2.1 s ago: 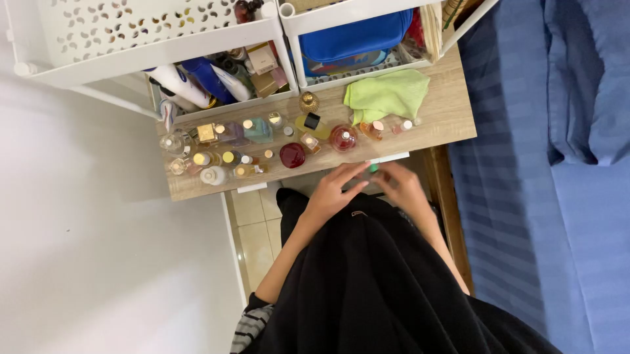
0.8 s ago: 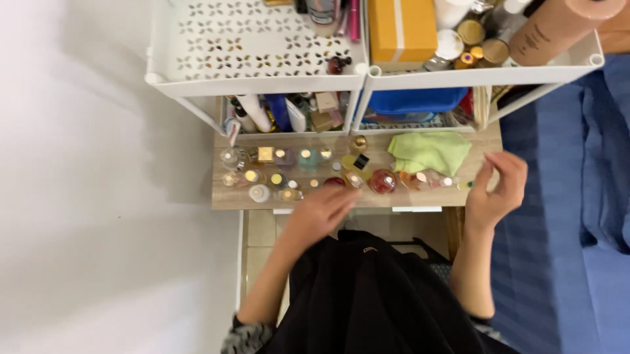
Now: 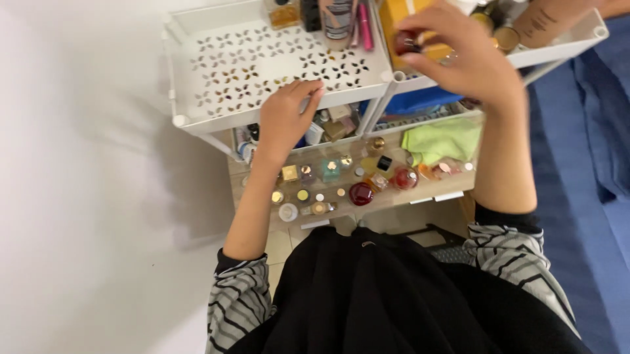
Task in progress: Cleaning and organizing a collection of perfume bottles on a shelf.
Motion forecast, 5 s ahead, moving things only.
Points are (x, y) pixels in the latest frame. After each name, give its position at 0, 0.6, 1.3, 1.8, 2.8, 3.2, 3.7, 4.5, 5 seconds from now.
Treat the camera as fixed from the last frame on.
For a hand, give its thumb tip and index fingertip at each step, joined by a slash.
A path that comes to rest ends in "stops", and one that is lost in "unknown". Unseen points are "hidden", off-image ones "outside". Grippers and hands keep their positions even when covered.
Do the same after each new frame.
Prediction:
small dark red bottle: (408, 42) (511, 153) (490, 152) stops
lime green cloth: (441, 141) (441, 141) (441, 141) (433, 135) (322, 195) (252, 246) (260, 233) (265, 225) (267, 225)
hot pink cosmetic tube: (365, 28) (365, 28) (365, 28) (365, 28) (365, 28) (362, 48) (359, 69) (335, 84) (351, 78)
pale pink cosmetic tube: (354, 31) (354, 31) (354, 31) (354, 31) (354, 31) hidden hidden hidden (354, 12)
left hand: (321, 92)/(319, 87) (321, 87)/(316, 87) (319, 89)/(316, 89) (322, 90)/(317, 89) (322, 201)/(309, 177) (252, 252)/(232, 236) (259, 239)/(239, 224) (265, 230)/(251, 212) (266, 230)/(253, 212)
right hand: (407, 64)/(403, 32) (506, 155)/(516, 148) (517, 149)/(522, 131) (449, 142)/(459, 118) (380, 107)/(366, 87) (368, 47)/(360, 47) (341, 53)/(360, 31) (336, 58)/(350, 40) (352, 35)/(366, 9)

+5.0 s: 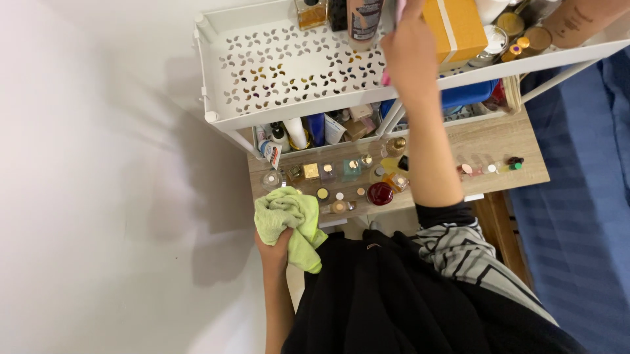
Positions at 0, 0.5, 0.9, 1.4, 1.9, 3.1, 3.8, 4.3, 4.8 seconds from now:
lime green cloth: (290, 223) (301, 218) (323, 218) (322, 226) (323, 222) (298, 228) (303, 216) (330, 211) (435, 161)
hot pink cosmetic tube: (387, 78) hidden hidden hidden (442, 136) (449, 135) stops
pale pink cosmetic tube: (400, 10) (421, 142) (426, 135) (437, 140) (453, 157) stops
amber perfume bottle with black cap: (311, 13) (311, 13) (311, 13) hidden hidden hidden (506, 132) (462, 136) (490, 135)
left hand: (289, 228)/(277, 210) (303, 221)/(290, 203) (327, 224)/(308, 201) (327, 229)/(303, 213) (329, 225)/(305, 207) (300, 233)/(278, 216) (307, 221)/(287, 202) (336, 217)/(311, 193) (439, 211)/(433, 160)
right hand: (391, 33)/(408, 8) (448, 143)/(428, 128) (439, 132)/(423, 133) (435, 130)/(433, 120) (446, 140)/(441, 130) (307, 9)/(298, 2) (509, 143)/(506, 119) (465, 137)/(460, 127) (435, 222)/(429, 154)

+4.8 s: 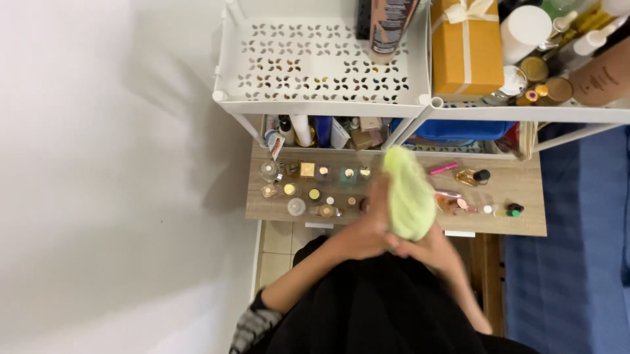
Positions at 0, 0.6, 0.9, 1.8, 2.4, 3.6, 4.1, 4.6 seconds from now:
lime green cloth: (409, 195) (488, 233) (483, 225) (438, 227) (451, 248) (455, 241) (406, 221) (369, 207)
pink lotion tube: (391, 25) (414, 16) (322, 72) (341, 204) (382, 227) (403, 232) (387, 249) (317, 192)
left hand: (399, 246)/(409, 193) (427, 23)/outside (278, 71)/(278, 34) (312, 164)/(323, 158) (332, 191)/(381, 175) (425, 246)/(406, 189) (361, 220)/(385, 182) (303, 225)/(320, 175)
right hand: (398, 255)/(407, 187) (485, 244)/(507, 231) (482, 243)/(501, 227) (472, 286)/(413, 196) (457, 251)/(423, 202) (444, 260)/(426, 189) (377, 238)/(387, 225) (352, 248)/(361, 213)

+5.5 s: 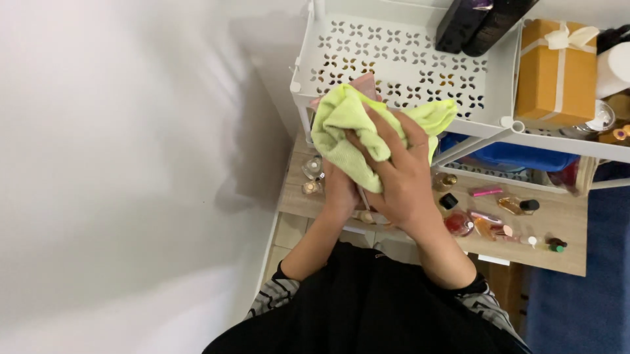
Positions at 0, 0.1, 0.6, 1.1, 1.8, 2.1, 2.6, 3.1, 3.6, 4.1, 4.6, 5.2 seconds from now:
lime green cloth: (364, 130) (360, 132) (388, 158) (484, 177) (471, 186) (462, 186) (461, 193) (465, 200) (483, 207) (521, 220) (569, 246) (488, 208)
pink lotion tube: (356, 90) (341, 89) (296, 61) outside outside outside outside outside outside stops
black glittery lotion tube: (497, 24) (497, 24) (497, 24) (497, 24) (497, 24) (497, 24) (497, 24) (497, 24) (497, 24) (497, 24) (536, 10) (407, 149)
left hand: (347, 137)/(360, 118) (340, 130)/(356, 104) (254, 55)/(295, 20) outside outside outside (365, 8)/outside (361, 10)/outside (364, 10)/outside unknown
right hand: (356, 165)/(350, 131) (351, 170)/(344, 134) (382, 189)/(391, 161) (483, 192)/(508, 181) (470, 193)/(486, 185) (457, 192)/(481, 182) (456, 198)/(477, 191) (458, 206)/(477, 200) (475, 212)/(498, 207) (517, 226)/(540, 220) (594, 266)/(608, 241) (515, 203)/(503, 185)

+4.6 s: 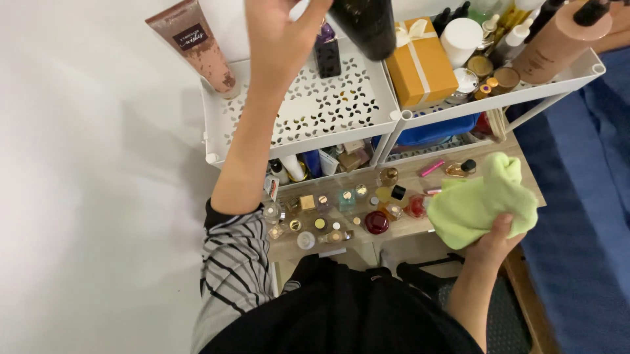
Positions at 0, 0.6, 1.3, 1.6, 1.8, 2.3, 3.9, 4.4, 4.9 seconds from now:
lime green cloth: (482, 203) (402, 198) (351, 200) (394, 168) (353, 193) (378, 202) (442, 186) stops
black glittery lotion tube: (362, 22) (324, 169) (334, 142) (387, 209) (347, 158) (324, 169) (370, 6) (362, 23) (352, 45)
left hand: (326, 0)/outside (347, 198)/(351, 144) (312, 180)/(340, 147) (351, 219)/(361, 165) (326, 215)/(327, 152) (307, 179)/(321, 148) outside unknown
right hand: (502, 215)/(513, 184) (418, 186)/(408, 172) (340, 224)/(334, 193) (370, 203)/(370, 167) (335, 224)/(352, 178) (361, 207)/(373, 177) (439, 181)/(454, 158) (436, 181)/(449, 163) (434, 185)/(449, 164)

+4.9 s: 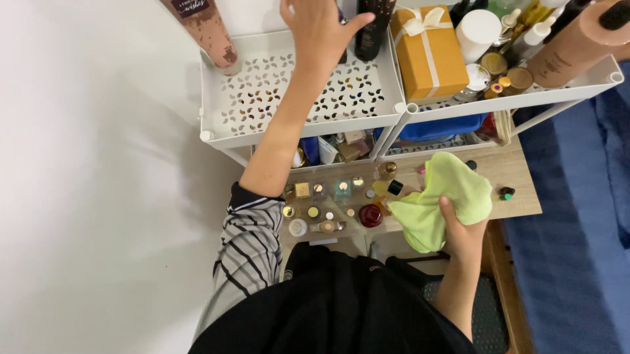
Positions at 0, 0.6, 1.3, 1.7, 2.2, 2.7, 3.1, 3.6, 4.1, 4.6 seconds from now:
lime green cloth: (443, 200) (448, 204) (390, 237) (421, 279) (504, 257) (509, 271) (481, 253) (460, 272) (500, 311) (442, 273)
purple perfume bottle: (342, 44) (334, 29) (374, 180) (403, 215) (487, 227) (523, 233) (469, 238) (449, 243) (462, 265) (434, 229)
right hand: (439, 198)/(456, 178) (450, 202)/(465, 179) (379, 259)/(380, 222) (412, 278)/(417, 263) (546, 248)/(523, 217) (481, 252)/(528, 236) (483, 226)/(494, 214) (438, 281)/(449, 254) (509, 308)/(501, 285) (424, 280)/(431, 260)

